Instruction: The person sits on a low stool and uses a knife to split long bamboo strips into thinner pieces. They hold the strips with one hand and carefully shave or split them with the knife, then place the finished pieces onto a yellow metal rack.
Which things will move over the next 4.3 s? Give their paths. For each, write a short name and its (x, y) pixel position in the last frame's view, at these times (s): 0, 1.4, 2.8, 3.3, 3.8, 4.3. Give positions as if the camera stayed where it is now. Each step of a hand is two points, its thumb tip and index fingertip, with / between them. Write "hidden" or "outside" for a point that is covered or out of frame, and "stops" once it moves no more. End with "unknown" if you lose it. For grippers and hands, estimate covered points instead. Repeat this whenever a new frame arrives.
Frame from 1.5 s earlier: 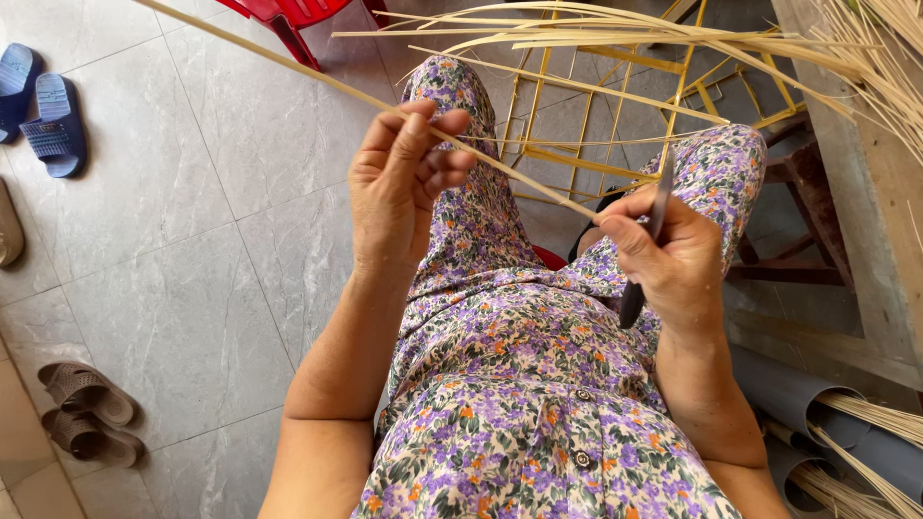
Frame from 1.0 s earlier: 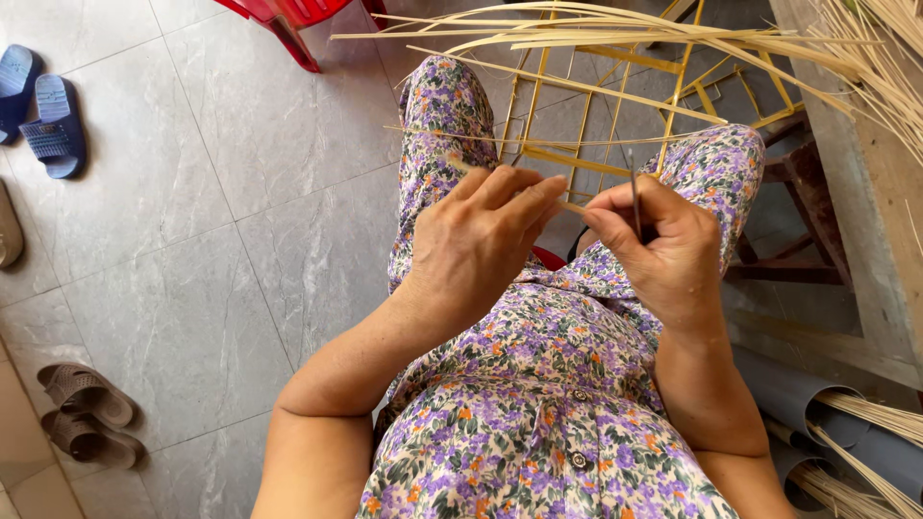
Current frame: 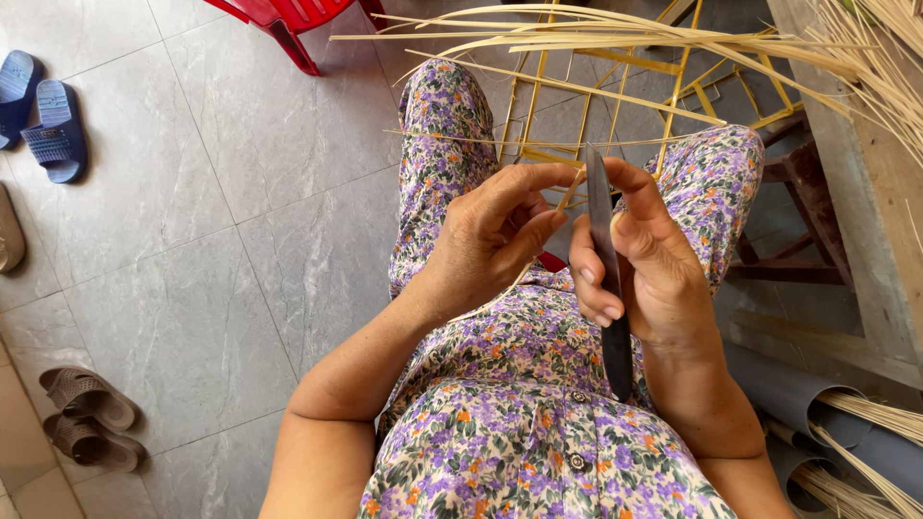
long bamboo strip: (541, 238) (562, 205) (569, 203) (571, 196) (579, 183) (584, 180)
left hand: (560, 218)/(571, 171) (555, 207)/(573, 167) (561, 210)/(582, 170) (560, 196)/(576, 165) (576, 195)/(574, 182) (578, 194)/(576, 172)

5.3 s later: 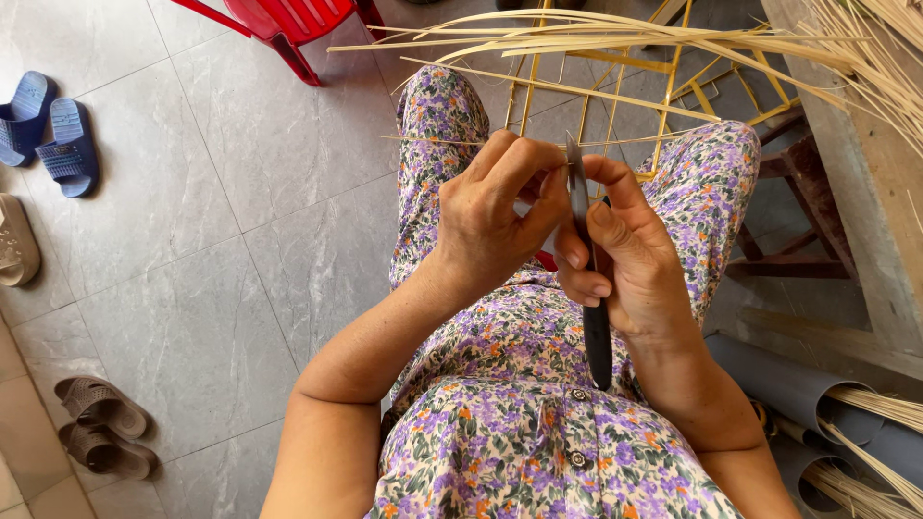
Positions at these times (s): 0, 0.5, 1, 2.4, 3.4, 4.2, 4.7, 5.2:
black-handled knife: (587, 259) (586, 268) (585, 281) (579, 270) (574, 271) (584, 251) (601, 253) (590, 260)
long bamboo strip: (565, 167) (568, 161) (561, 161) (589, 140) (576, 129) (547, 150) (596, 121) (546, 117)
left hand: (560, 173)/(555, 162) (569, 159)/(564, 149) (576, 130)/(564, 125) (561, 162)/(555, 157) (607, 129)/(606, 88) (588, 98)/(594, 108) (583, 136)/(587, 86) (581, 134)/(583, 128)
right hand: (605, 207)/(582, 169) (594, 193)/(570, 156) (579, 194)/(553, 168) (566, 189)/(540, 167) (558, 192)/(535, 179) (577, 179)/(558, 167) (601, 173)/(589, 156) (578, 185)/(556, 171)

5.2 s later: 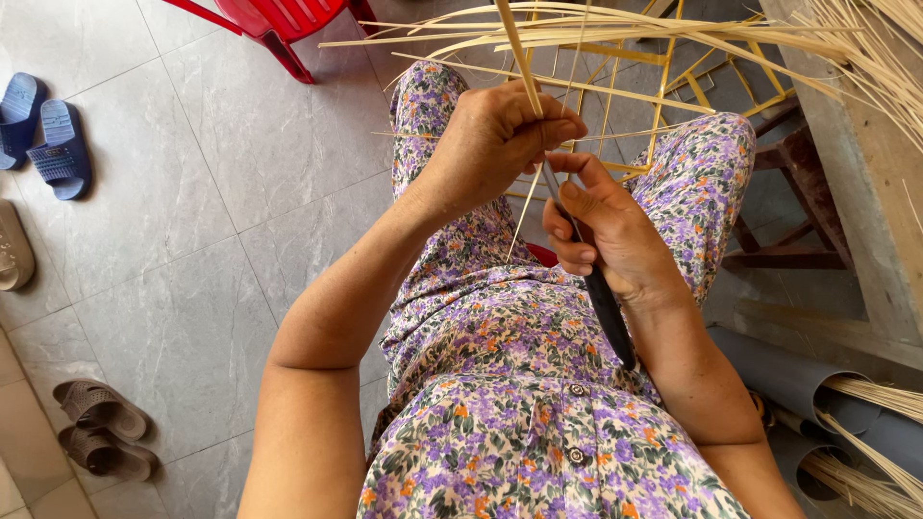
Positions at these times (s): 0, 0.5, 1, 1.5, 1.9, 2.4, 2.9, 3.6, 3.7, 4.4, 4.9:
black-handled knife: (584, 257) (602, 232) (623, 220) (623, 234) (618, 232) (734, 213) (866, 209) (665, 231) (664, 223) (768, 228) (807, 250)
long bamboo strip: (537, 112) (495, 112) (584, 163) (654, 162) (634, 170) (662, 206) (609, 230) (636, 168) (635, 168) (599, 138) (561, 153)
left hand: (571, 129)/(574, 123) (546, 142)/(542, 133) (545, 199)/(549, 134) (560, 225)/(568, 210) (563, 242)/(570, 223) (525, 257)/(536, 246) (487, 249)/(498, 244) (539, 220)/(547, 228) (543, 218)/(549, 231) (538, 149)/(538, 146) (540, 145)/(532, 127)
right hand: (570, 181)/(549, 167) (586, 189)/(592, 154) (594, 209)/(636, 186) (600, 221)/(631, 164) (603, 218)/(620, 177) (739, 170)/(753, 153) (901, 156)/(910, 143) (643, 180)/(635, 163) (643, 178)/(636, 170) (775, 167)/(763, 160) (810, 192)/(795, 191)

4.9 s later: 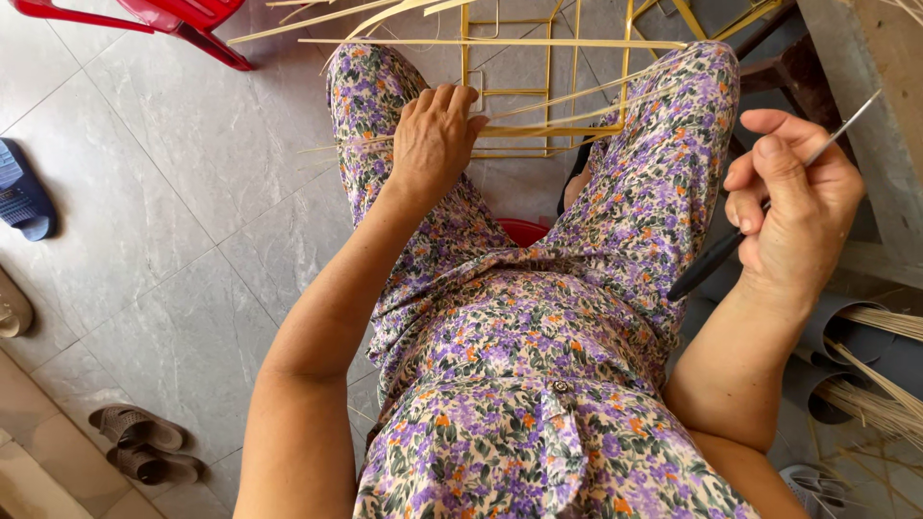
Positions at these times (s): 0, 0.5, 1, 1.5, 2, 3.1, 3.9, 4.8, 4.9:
black-handled knife: (772, 199) (753, 197) (752, 199) (751, 198) (744, 199) (625, 230) (602, 226) (584, 245) (564, 241)
long bamboo strip: (498, 130) (482, 140) (489, 109) (496, 87) (480, 94) (524, 165) stops
long bamboo strip: (493, 42) (493, 42) (493, 42) (493, 42) (493, 42) (475, 0) (482, 88) (530, 134) (530, 142)
left hand: (481, 119)/(469, 99) (478, 163)/(469, 112) (477, 130)/(478, 117) (498, 111)/(503, 94) (479, 118)/(490, 86) (485, 26)/(491, 19) (473, 92)/(476, 88) (501, 193)/(513, 191) (500, 191)/(515, 190)
right hand: (769, 135)/(753, 134) (744, 138)/(731, 135) (745, 143)/(732, 138) (740, 146)/(726, 139) (732, 149)/(718, 142) (627, 181)/(606, 154) (588, 164)/(568, 143) (565, 204)/(555, 134) (543, 219)/(532, 155)

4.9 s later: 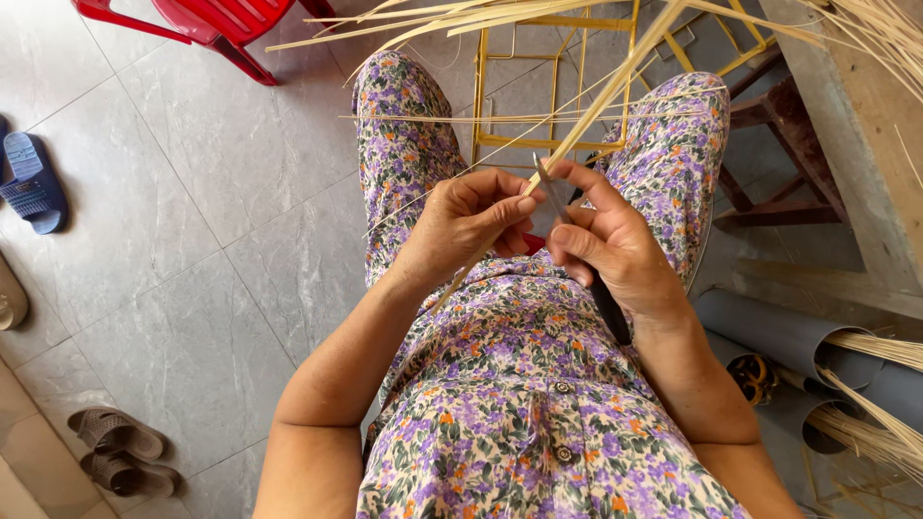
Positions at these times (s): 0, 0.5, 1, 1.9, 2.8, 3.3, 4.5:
black-handled knife: (581, 248) (590, 238) (594, 244) (621, 215) (624, 214) (597, 235) (590, 233)
long bamboo strip: (560, 151) (567, 126) (582, 122) (624, 150) (608, 169) (597, 163) (594, 167)
left hand: (523, 199)/(535, 200) (510, 190)/(528, 196) (506, 195)/(522, 208) (528, 235)/(539, 247) (545, 218)/(569, 225) (548, 199)/(562, 195) (543, 206)/(560, 212)
right hand: (563, 226)/(554, 168) (572, 225)/(567, 165) (574, 241)/(583, 159) (597, 199)/(624, 134) (608, 199)/(618, 151) (568, 242)/(578, 163) (565, 231)/(575, 185)

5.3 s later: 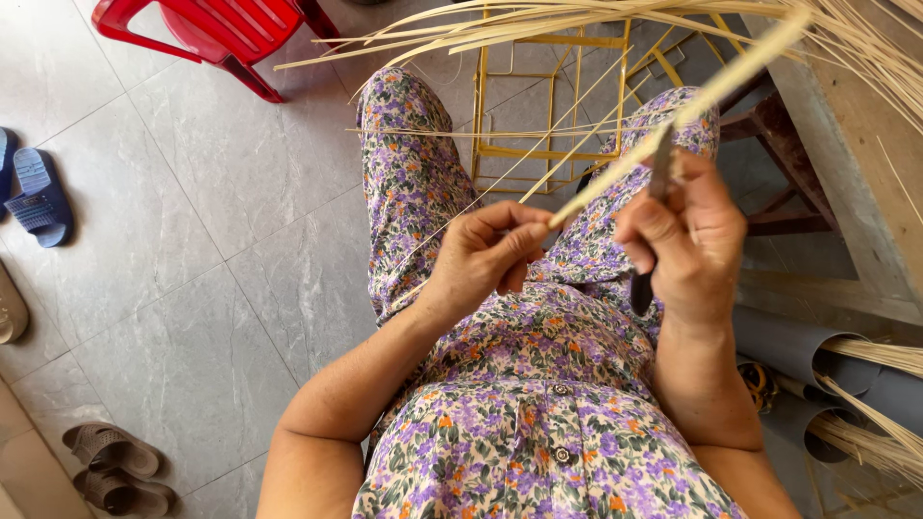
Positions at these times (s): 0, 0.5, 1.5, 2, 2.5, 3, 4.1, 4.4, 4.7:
black-handled knife: (653, 216) (597, 240) (633, 240) (695, 225) (760, 211) (747, 238) (633, 262) (555, 260) (588, 252)
long bamboo strip: (613, 173) (620, 172) (646, 205) (632, 233) (629, 245) (587, 170) (311, 117) (312, 196) (409, 85)
left hand: (538, 224)/(554, 223) (542, 225)/(556, 232) (543, 255)/(559, 271) (531, 269)/(543, 283) (535, 271)/(541, 290) (511, 223)/(518, 234) (394, 160)/(398, 154) (496, 202)/(502, 195) (523, 229)/(535, 213)
right hand: (632, 204)/(637, 163) (574, 242)/(581, 183) (615, 240)/(620, 199) (687, 218)/(690, 202) (759, 208)/(752, 205) (836, 175)/(807, 164) (640, 218)/(626, 159) (541, 262)/(533, 181) (571, 243)/(563, 176)

